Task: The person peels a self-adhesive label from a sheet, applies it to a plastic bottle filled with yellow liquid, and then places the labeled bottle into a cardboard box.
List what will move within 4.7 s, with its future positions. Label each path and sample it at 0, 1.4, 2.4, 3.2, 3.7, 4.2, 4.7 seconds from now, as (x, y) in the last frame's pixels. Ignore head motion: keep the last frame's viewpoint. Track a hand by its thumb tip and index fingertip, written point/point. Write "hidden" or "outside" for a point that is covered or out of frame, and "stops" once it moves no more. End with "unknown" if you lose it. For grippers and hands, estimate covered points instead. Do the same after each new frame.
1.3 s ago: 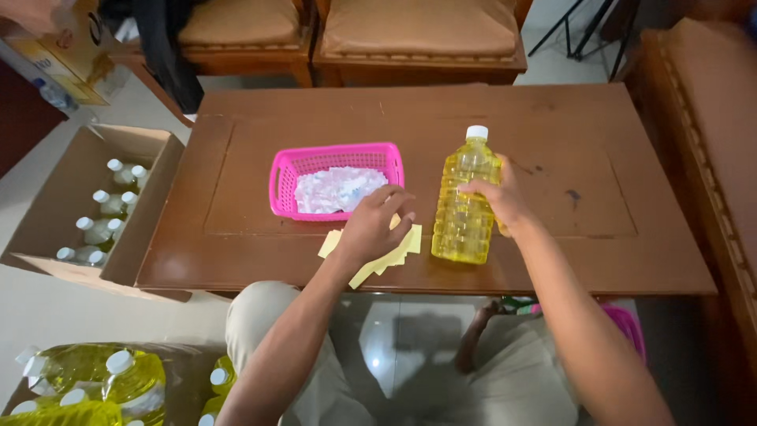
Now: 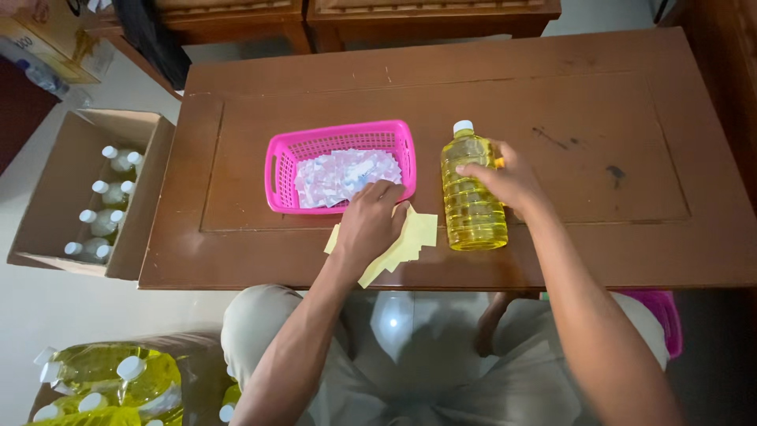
pastel printed adhesive label: hidden (350, 173) (381, 151) (449, 162) (443, 170) (437, 189) (436, 189)
left hand: (405, 205)/(404, 192) (324, 191)/(333, 188) (344, 150)/(347, 135) (428, 163)/(429, 151) (437, 169)/(436, 157) (436, 178)/(433, 169) (430, 178)/(428, 170)
right hand: (444, 169)/(474, 149) (371, 187)/(360, 166) (406, 150)/(402, 122) (431, 174)/(446, 153) (448, 181)/(446, 163) (446, 185)/(441, 174) (445, 178)/(436, 175)

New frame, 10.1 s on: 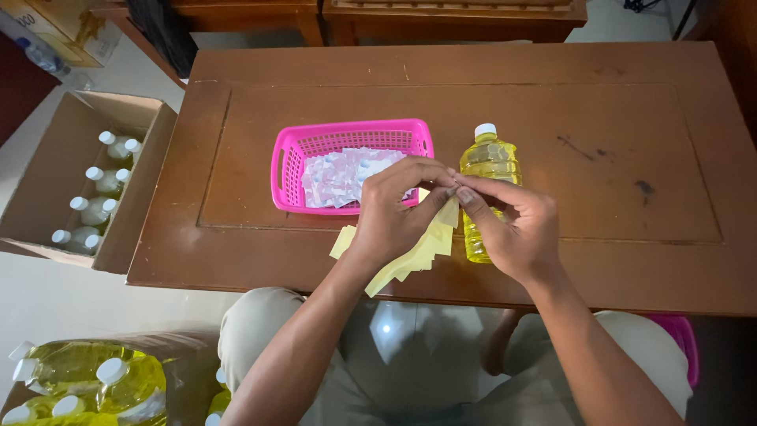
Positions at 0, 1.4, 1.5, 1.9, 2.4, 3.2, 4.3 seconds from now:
pastel printed adhesive label: (451, 206) (445, 161) (445, 158) (457, 152) (463, 153) (464, 164) (463, 169)
yellow label backing paper: (447, 211) (440, 155) (440, 152) (455, 146) (461, 148) (456, 173) (452, 170)
left hand: (451, 185)/(451, 183) (453, 185)/(457, 177) (453, 185)/(459, 176) (454, 187)/(455, 173) (446, 186)/(449, 173) (436, 184)/(441, 172) (434, 181)/(442, 163)
right hand: (464, 189)/(457, 178) (468, 184)/(466, 172) (469, 182)/(468, 171) (468, 184)/(463, 171) (466, 187)/(463, 172) (470, 191)/(473, 171) (475, 184)/(475, 170)

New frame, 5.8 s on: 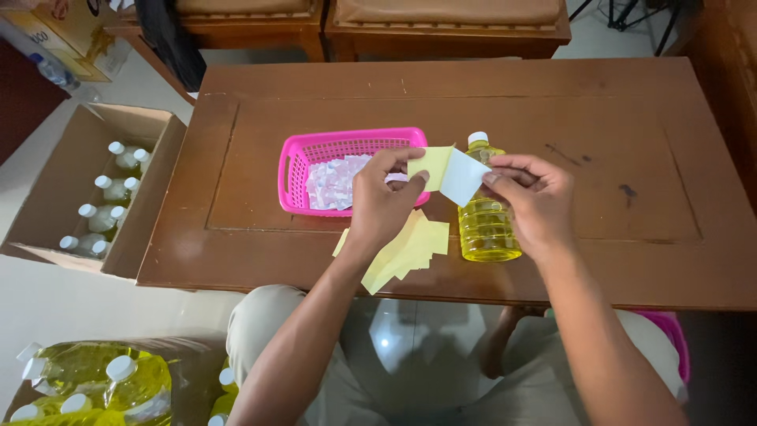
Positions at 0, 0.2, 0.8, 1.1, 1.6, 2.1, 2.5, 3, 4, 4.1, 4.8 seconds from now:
pastel printed adhesive label: (464, 178) (465, 177) (476, 175) (478, 173) (486, 171) (496, 184) (497, 216) (500, 217) (520, 155) (513, 159) (497, 169)
yellow label backing paper: (429, 167) (427, 167) (421, 169) (419, 172) (415, 179) (407, 243) (411, 245) hidden hidden hidden hidden
left hand: (418, 178)/(418, 153) (418, 178)/(416, 150) (416, 177)/(414, 150) (411, 180)/(409, 150) (399, 190)/(396, 161) (402, 240)/(405, 219) (398, 242)/(395, 236) (476, 188)/(485, 170) (463, 185)/(467, 153) (465, 194)/(469, 154) (470, 198)/(476, 153)
right hand: (484, 176)/(493, 161) (490, 178)/(497, 162) (502, 172)/(507, 154) (506, 169)/(510, 149) (512, 160)/(522, 144) (528, 166)/(535, 150) (497, 186)/(497, 165) (486, 187)/(485, 154) (546, 149)/(550, 141) (539, 152)/(541, 145) (522, 160)/(524, 153)

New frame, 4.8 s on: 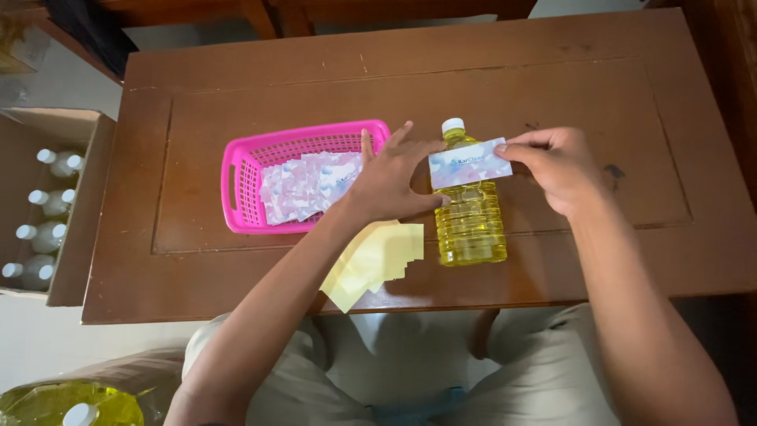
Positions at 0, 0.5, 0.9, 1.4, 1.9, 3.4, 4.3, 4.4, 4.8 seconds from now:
left hand: (440, 202)/(444, 149) (441, 203)/(444, 149) (442, 202)/(442, 150) (440, 200)/(443, 150) (441, 202)/(442, 156) (460, 205)/(436, 190) (479, 218)/(461, 166) (480, 219)/(466, 166) (473, 222)/(464, 168)

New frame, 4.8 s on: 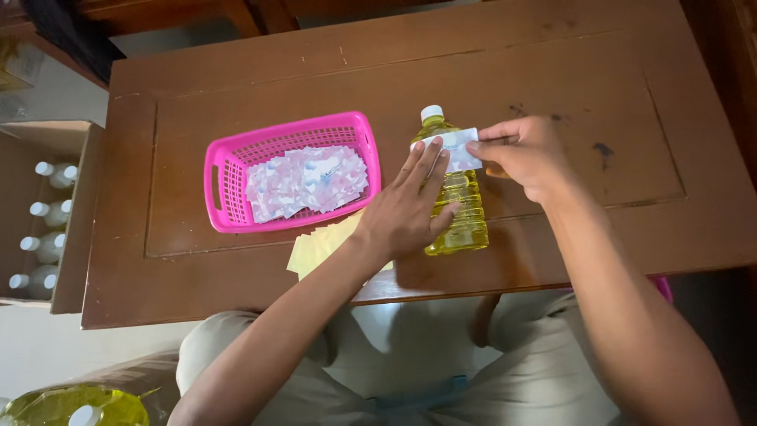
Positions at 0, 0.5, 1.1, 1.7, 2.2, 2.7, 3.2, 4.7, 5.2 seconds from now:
left hand: (456, 210)/(445, 156) (459, 208)/(446, 153) (458, 210)/(446, 156) (464, 204)/(435, 156) (469, 208)/(437, 143) (467, 205)/(443, 147) (468, 204)/(431, 158) (463, 207)/(436, 145) (463, 204)/(435, 142)
right hand: (471, 150)/(474, 137) (471, 153)/(478, 137) (467, 168)/(464, 150) (455, 155)/(465, 132) (456, 140)/(463, 134) (460, 134)/(465, 133) (460, 144)/(464, 134) (443, 163)/(453, 127) (445, 142)/(456, 135)

